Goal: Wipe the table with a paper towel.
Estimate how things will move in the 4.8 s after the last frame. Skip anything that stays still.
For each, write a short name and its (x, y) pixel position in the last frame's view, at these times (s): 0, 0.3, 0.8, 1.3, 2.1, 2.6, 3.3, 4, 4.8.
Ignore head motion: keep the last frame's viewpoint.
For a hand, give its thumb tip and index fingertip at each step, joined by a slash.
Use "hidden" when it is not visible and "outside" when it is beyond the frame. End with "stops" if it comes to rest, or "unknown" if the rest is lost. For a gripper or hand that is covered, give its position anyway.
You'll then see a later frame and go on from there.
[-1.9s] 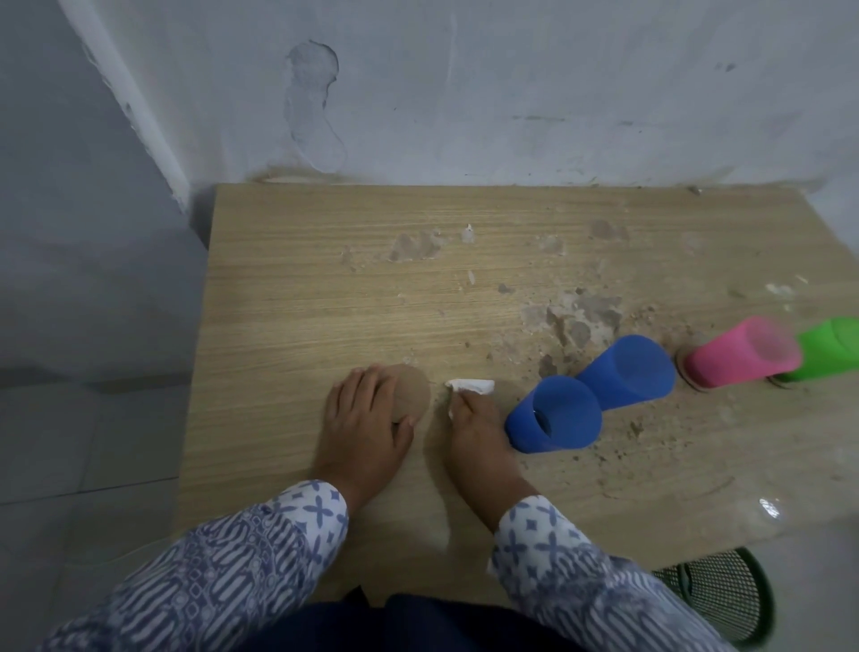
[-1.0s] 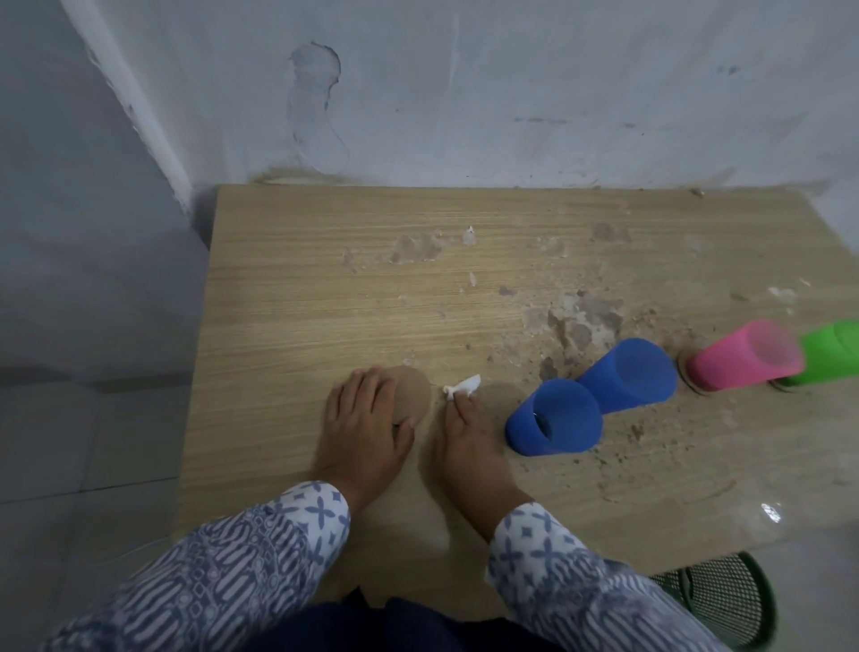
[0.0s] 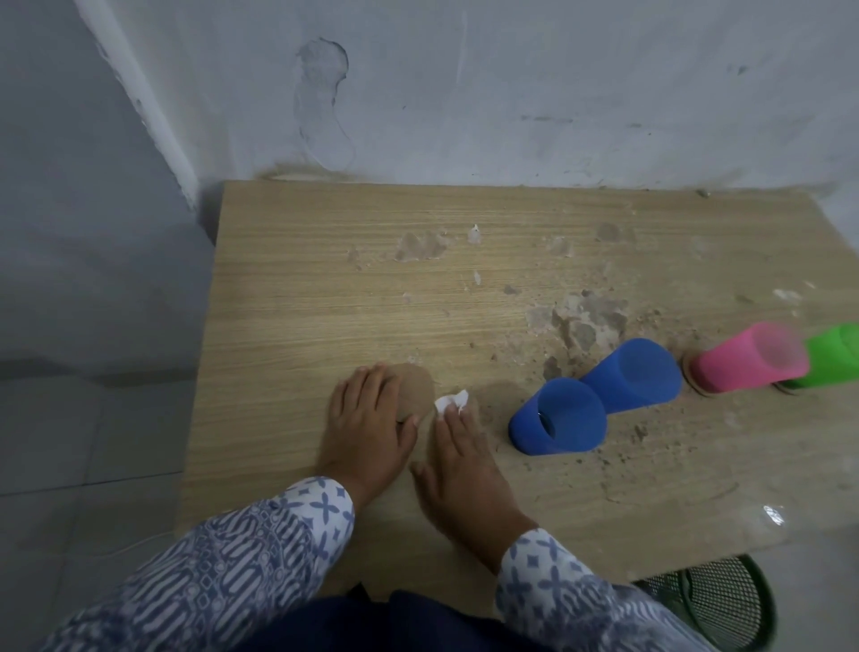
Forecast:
white paper towel: (452, 402) (473, 387) (460, 385) (448, 402) (452, 410) (444, 419) (444, 393) (452, 409) (458, 404)
right hand: (417, 454)/(442, 404) (425, 425)/(462, 386) (428, 426)/(450, 388) (428, 449)/(437, 412) (456, 433)/(450, 399) (443, 426)/(438, 404) (440, 398)/(441, 393) (452, 409)/(449, 398) (456, 411)/(454, 398)

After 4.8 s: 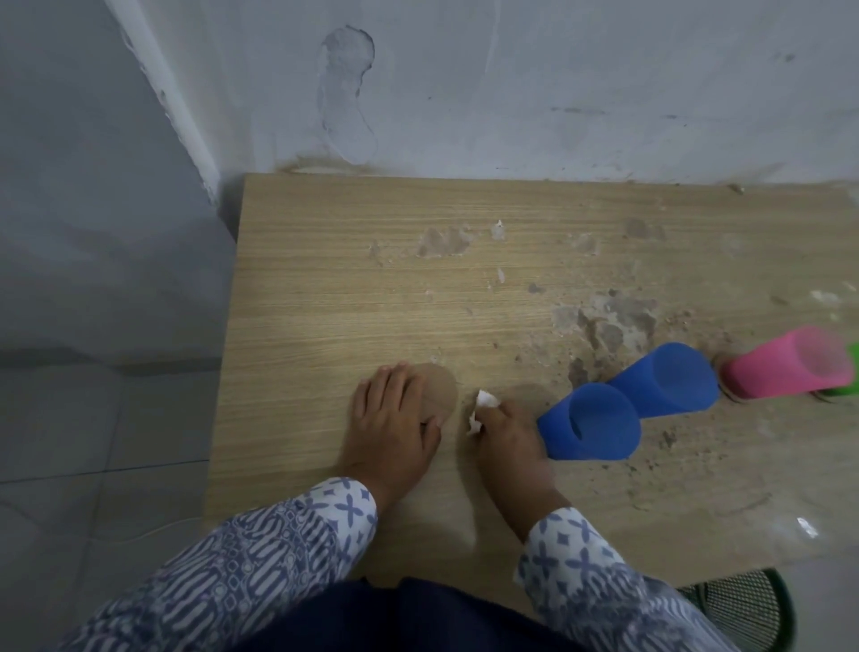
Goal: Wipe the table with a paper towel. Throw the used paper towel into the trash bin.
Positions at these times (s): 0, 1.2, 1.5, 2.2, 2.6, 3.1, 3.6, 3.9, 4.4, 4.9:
white paper towel: (482, 406) (479, 413) (467, 439) (489, 403) (572, 368) outside outside outside outside (847, 626)
left hand: (430, 416)/(412, 381) (432, 415)/(413, 383) (433, 416)/(416, 386) (478, 393)/(490, 401) (547, 367)/(563, 367) (847, 438)/outside outside outside outside (842, 630)/outside
right hand: (480, 413)/(477, 400) (482, 415)/(477, 392) (473, 439)/(464, 431) (490, 409)/(479, 394) (573, 378)/(564, 362) outside outside outside outside (828, 628)/(830, 618)

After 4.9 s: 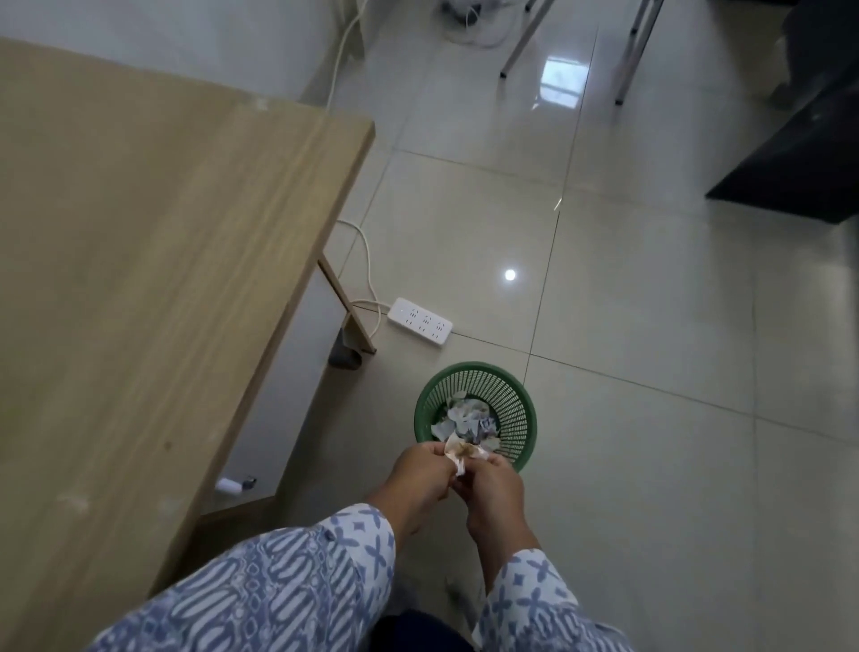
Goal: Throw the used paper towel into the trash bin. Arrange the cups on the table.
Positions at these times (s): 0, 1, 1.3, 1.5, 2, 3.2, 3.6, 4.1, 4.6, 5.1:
left hand: (455, 476)/(468, 460) (380, 465)/(388, 428) (193, 611)/(228, 515) outside unknown
right hand: (461, 467)/(459, 449) (400, 456)/(400, 427) (220, 568)/(219, 520) outside unknown

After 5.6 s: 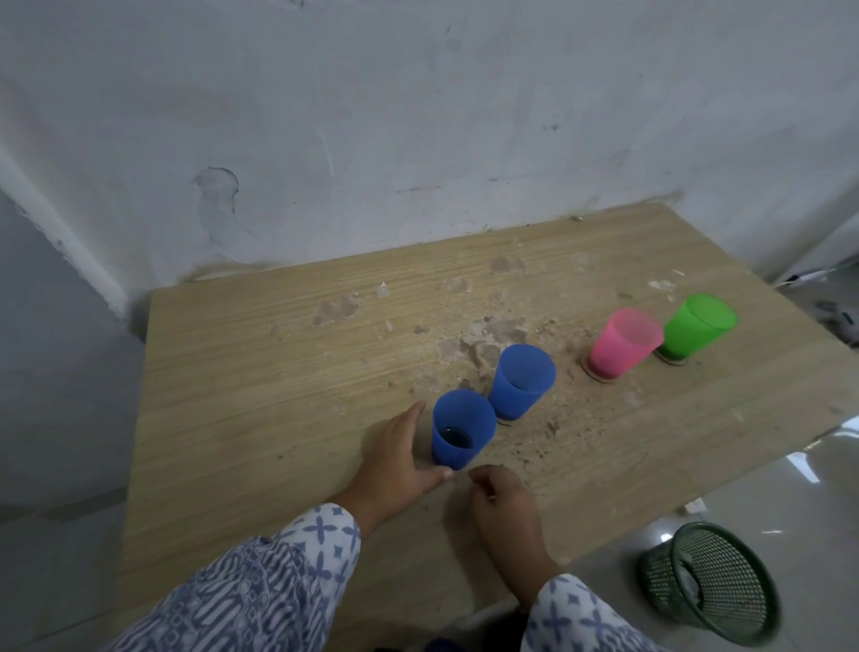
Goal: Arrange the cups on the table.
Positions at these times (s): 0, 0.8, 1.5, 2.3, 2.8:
blue plastic cup: (462, 429) (433, 417) (388, 420) stops
left hand: (454, 467)/(421, 395) (439, 453)/(424, 401) (399, 456)/(377, 404) (401, 456)/(379, 409) (401, 455)/(348, 397)
right hand: (475, 486)/(466, 477) (440, 453)/(440, 424) (400, 451)/(398, 424) (401, 454)/(400, 427) (420, 451)/(431, 407)

